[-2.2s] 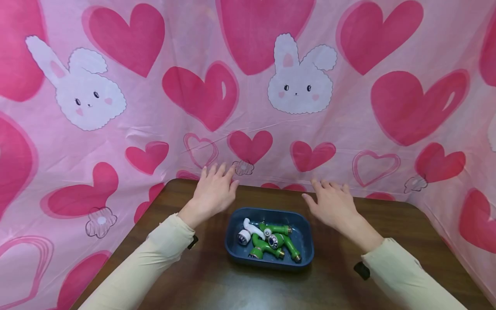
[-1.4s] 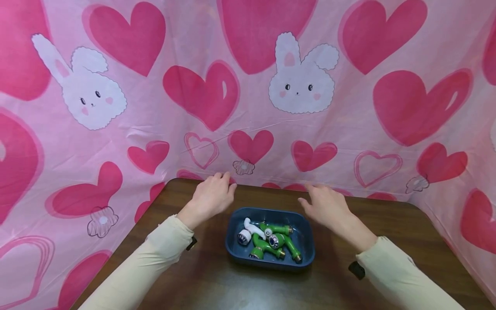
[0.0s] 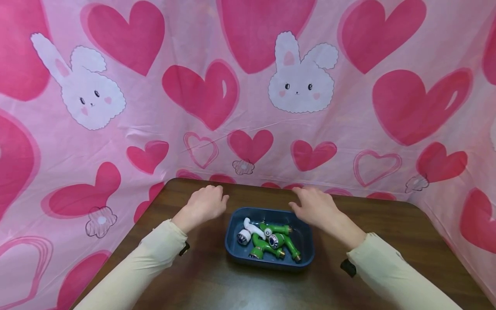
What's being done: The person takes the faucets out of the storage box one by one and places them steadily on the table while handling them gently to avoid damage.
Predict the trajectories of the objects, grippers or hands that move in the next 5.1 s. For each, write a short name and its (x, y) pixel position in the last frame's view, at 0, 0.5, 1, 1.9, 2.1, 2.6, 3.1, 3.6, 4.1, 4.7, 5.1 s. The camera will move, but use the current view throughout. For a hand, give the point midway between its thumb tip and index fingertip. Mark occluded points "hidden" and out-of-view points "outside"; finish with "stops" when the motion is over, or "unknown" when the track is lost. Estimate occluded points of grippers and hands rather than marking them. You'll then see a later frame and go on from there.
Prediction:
left hand: (224, 201) (223, 208) (227, 215) (230, 228) (230, 229) (232, 227) (233, 231) (233, 228) (234, 227) (233, 226) (233, 231)
right hand: (292, 201) (287, 202) (287, 205) (283, 209) (282, 210) (281, 214) (279, 216) (278, 220) (276, 220) (276, 226) (275, 227)

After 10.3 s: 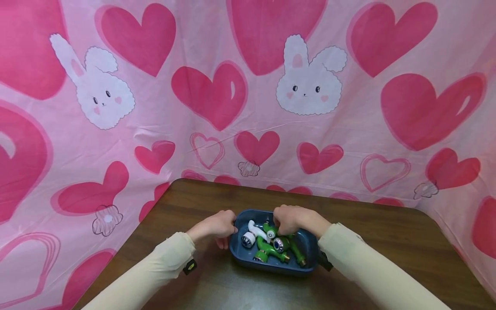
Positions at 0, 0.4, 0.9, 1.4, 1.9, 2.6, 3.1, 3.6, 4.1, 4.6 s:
green faucet: (277, 230) (276, 229) (277, 229) (278, 228) (280, 227) (284, 227) (288, 225) (293, 225) (296, 224) (300, 221)
right hand: (279, 235) (278, 235) (280, 234) (281, 233) (283, 234) (287, 232) (291, 230) (294, 230) (298, 229) (301, 227)

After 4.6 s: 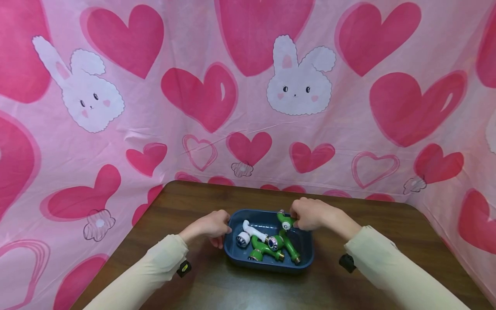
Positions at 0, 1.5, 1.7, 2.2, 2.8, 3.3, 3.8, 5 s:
green faucet: (292, 221) (313, 218) (316, 217) (322, 218) (327, 220) (328, 223) (329, 226) (331, 231)
right hand: (294, 227) (315, 227) (318, 227) (324, 227) (330, 229) (331, 231) (332, 232) (334, 236)

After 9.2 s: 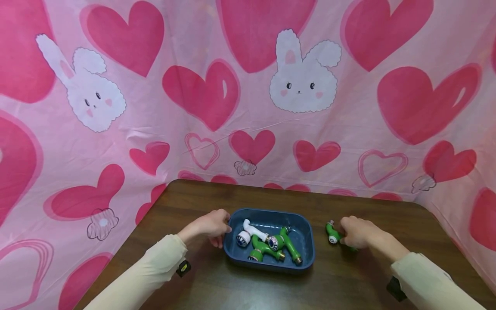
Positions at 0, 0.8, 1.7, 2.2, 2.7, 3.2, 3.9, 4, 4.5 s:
right hand: (342, 241) (343, 243) (343, 242) (343, 241) (345, 239) (347, 237) (348, 233) stops

